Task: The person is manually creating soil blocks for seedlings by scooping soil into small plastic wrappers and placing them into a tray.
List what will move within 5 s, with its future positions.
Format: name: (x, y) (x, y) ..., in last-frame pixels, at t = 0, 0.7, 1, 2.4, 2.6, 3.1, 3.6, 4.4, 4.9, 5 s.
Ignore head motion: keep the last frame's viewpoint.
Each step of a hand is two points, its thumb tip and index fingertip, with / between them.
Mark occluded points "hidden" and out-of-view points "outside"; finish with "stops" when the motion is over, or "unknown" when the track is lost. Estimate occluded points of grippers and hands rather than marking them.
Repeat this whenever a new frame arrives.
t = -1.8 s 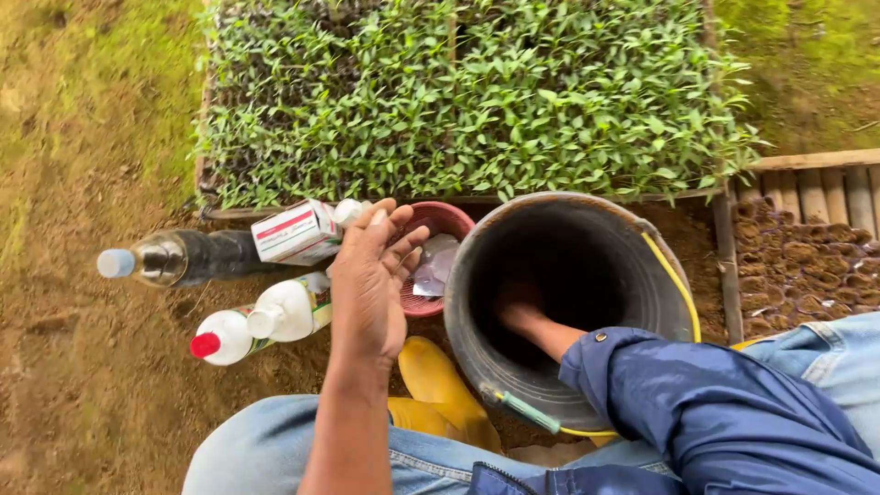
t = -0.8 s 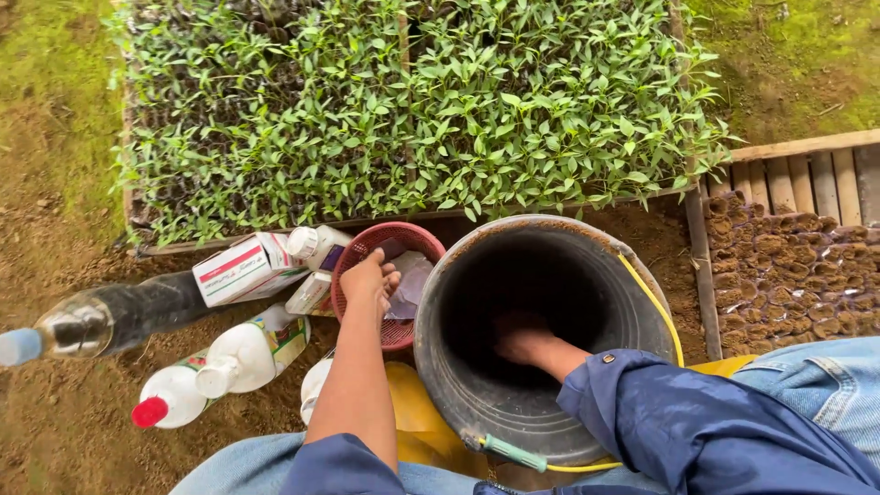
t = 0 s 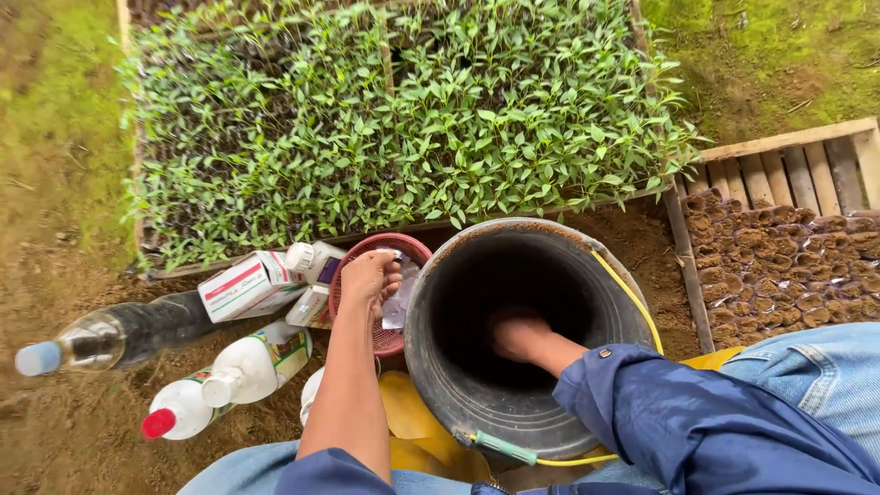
small clear plastic seedling wrapper: (392, 256) (481, 286) (486, 281) (483, 259) (488, 249) (484, 244) (486, 255) (499, 259) (506, 257) (507, 256)
left hand: (392, 256)/(390, 256) (477, 283)/(477, 276) (476, 263)/(477, 267) (455, 239)/(469, 250) (452, 233)/(472, 248) (461, 247)/(467, 254) (448, 244)/(462, 256) (479, 243)/(478, 244) (483, 246)/(487, 249) (480, 244)/(490, 247)
right hand: (489, 340)/(500, 327) (482, 269)/(475, 265) (482, 258)/(484, 266) (497, 230)/(492, 236) (504, 222)/(497, 227) (512, 239)/(499, 227) (495, 243)/(490, 241) (506, 230)/(498, 232) (507, 227)/(501, 239) (509, 220)/(499, 239)

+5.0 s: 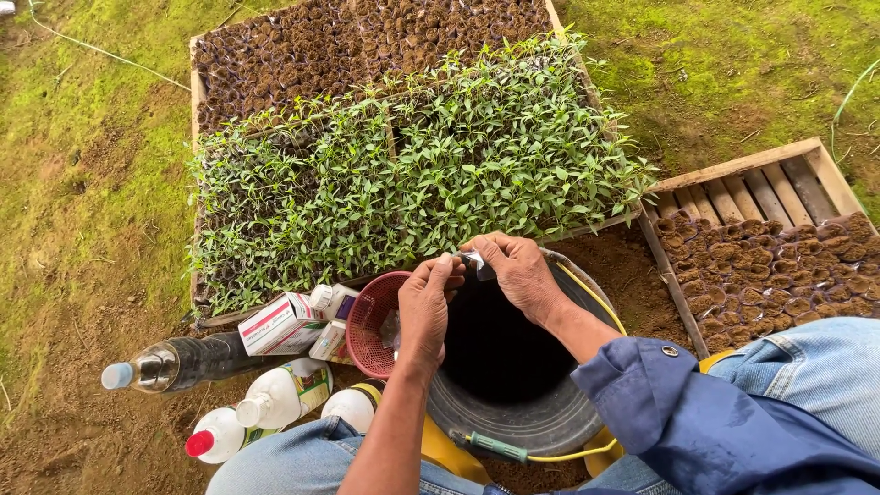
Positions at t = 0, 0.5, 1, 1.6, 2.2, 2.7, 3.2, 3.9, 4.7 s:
small clear plastic seedling wrapper: (474, 264) (476, 271) (467, 268) (470, 262) (446, 242) (438, 244) (444, 267) (457, 277) (497, 305)
left hand: (450, 255)/(461, 259) (466, 255)/(465, 258) (438, 247)/(445, 262) (435, 247)/(464, 252) (427, 239)/(448, 252) (434, 257)/(431, 245) (445, 270)/(437, 261) (454, 295)/(456, 275) (500, 328)/(504, 315)
right hand: (472, 235)/(467, 251) (462, 248)/(466, 268) (461, 260)/(468, 274) (477, 237)/(473, 246) (485, 291)/(486, 298) (520, 361)/(532, 350) (506, 386)/(509, 371) (493, 302)/(490, 320) (513, 230)/(502, 265)

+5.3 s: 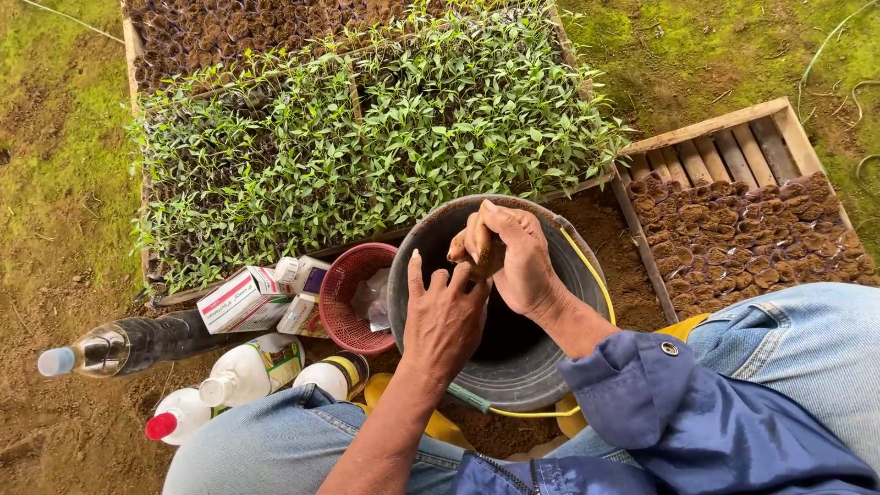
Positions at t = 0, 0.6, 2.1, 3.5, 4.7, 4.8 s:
small clear plastic seedling wrapper: (476, 275) (471, 265) (442, 272) (465, 265) (444, 267) (441, 271)
left hand: (481, 296)/(483, 284) (477, 287)/(477, 268) (420, 295)/(448, 265) (462, 298)/(476, 283) (442, 288)/(452, 269) (441, 292)/(449, 277)
right hand: (482, 205)/(486, 255) (485, 199)/(462, 211) (468, 350)/(467, 345) (460, 191)/(462, 233) (440, 252)/(445, 262) (439, 260)/(442, 269)

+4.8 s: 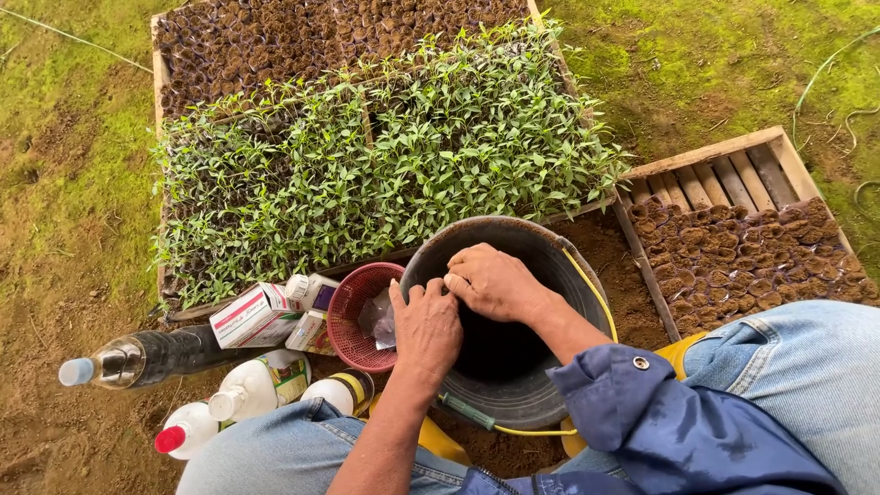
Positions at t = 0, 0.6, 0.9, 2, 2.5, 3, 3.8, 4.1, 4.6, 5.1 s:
small clear plastic seedling wrapper: (447, 287) (453, 280) (448, 254) (432, 264) (425, 266) (422, 265) (428, 266) (435, 268) (429, 273) (451, 280)
left hand: (446, 307)/(454, 293) (445, 285)/(455, 273) (396, 252)/(413, 257) (398, 243)/(440, 260) (394, 241)/(434, 262) (382, 241)/(438, 260) (401, 240)/(445, 265) (407, 242)/(451, 268) (408, 245)/(444, 260) (432, 255)/(462, 277)
right hand: (444, 276)/(448, 285) (442, 296)/(428, 283) (436, 269)/(427, 246) (433, 285)/(425, 228) (432, 290)/(417, 239) (461, 240)/(448, 229) (469, 365)/(475, 366) (468, 362)/(473, 374) (459, 306)/(467, 318) (514, 186)/(507, 212)

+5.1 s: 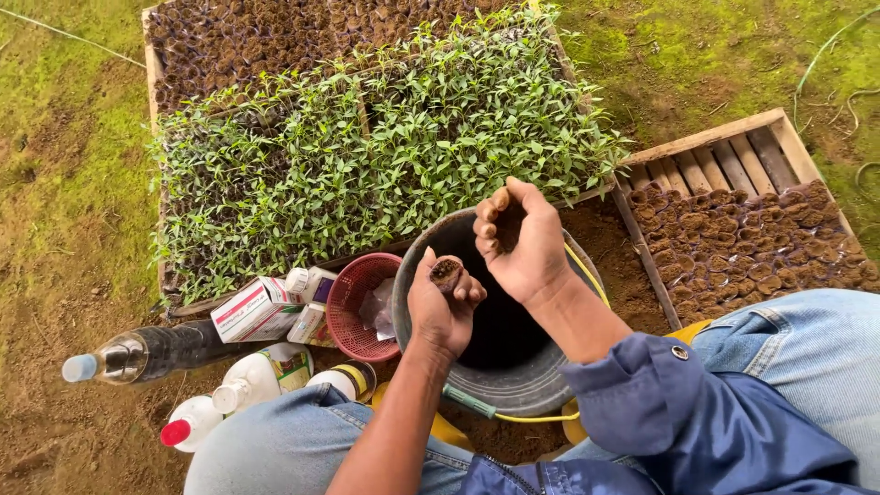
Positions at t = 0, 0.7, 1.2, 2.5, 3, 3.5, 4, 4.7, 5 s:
small clear plastic seedling wrapper: (447, 274) (469, 285) (470, 283) (466, 282) (422, 263) (416, 258) (408, 261) (410, 260) (412, 255)
left hand: (427, 249)/(458, 270) (470, 257)/(471, 278) (466, 256)/(468, 278) (467, 264)/(465, 270) (400, 230)/(426, 241) (393, 235)/(426, 253) (388, 228)/(426, 240) (385, 231)/(425, 246) (385, 223)/(429, 239)
right hand: (507, 178)/(501, 205) (485, 198)/(484, 244) (478, 204)/(473, 252) (466, 227)/(458, 276) (443, 265)/(408, 234) (420, 297)/(393, 255) (421, 282)/(396, 247) (409, 280)/(401, 259) (412, 276)/(400, 253)

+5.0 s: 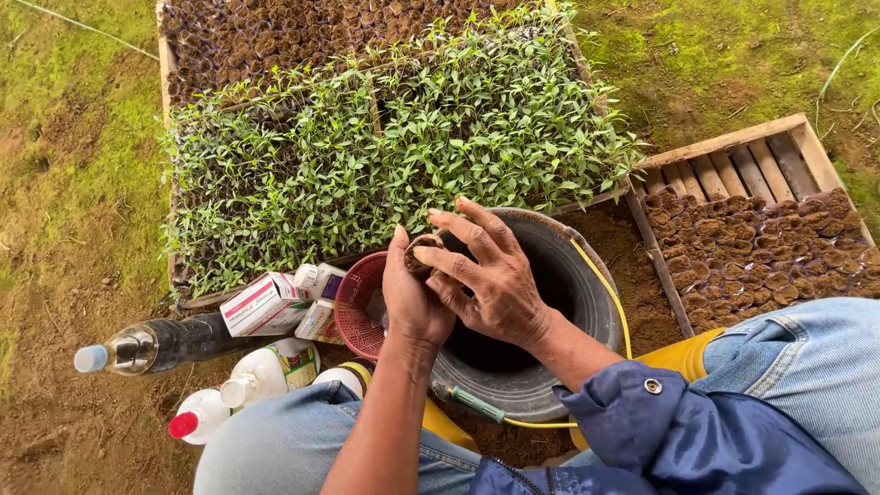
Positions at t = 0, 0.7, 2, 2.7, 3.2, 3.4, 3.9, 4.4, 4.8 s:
small clear plastic seedling wrapper: (424, 254) (419, 253) (421, 244) (443, 233) (530, 129) (610, 139) (733, 156) (699, 187) (697, 191)
left hand: (397, 221)/(441, 239) (398, 225)/(433, 240) (388, 225)/(427, 207) (403, 216)/(450, 202) (453, 226)/(466, 215) (453, 232)/(464, 223) (457, 227)/(466, 227) (439, 222)/(448, 226) (442, 224)/(450, 229)
right hand: (424, 276)/(412, 252) (424, 269)/(416, 240) (424, 264)/(433, 225) (425, 255)/(435, 206) (514, 147)/(515, 109) (631, 79)/(633, 75) (722, 159)/(728, 149) (707, 190)/(694, 175) (712, 183)/(694, 181)

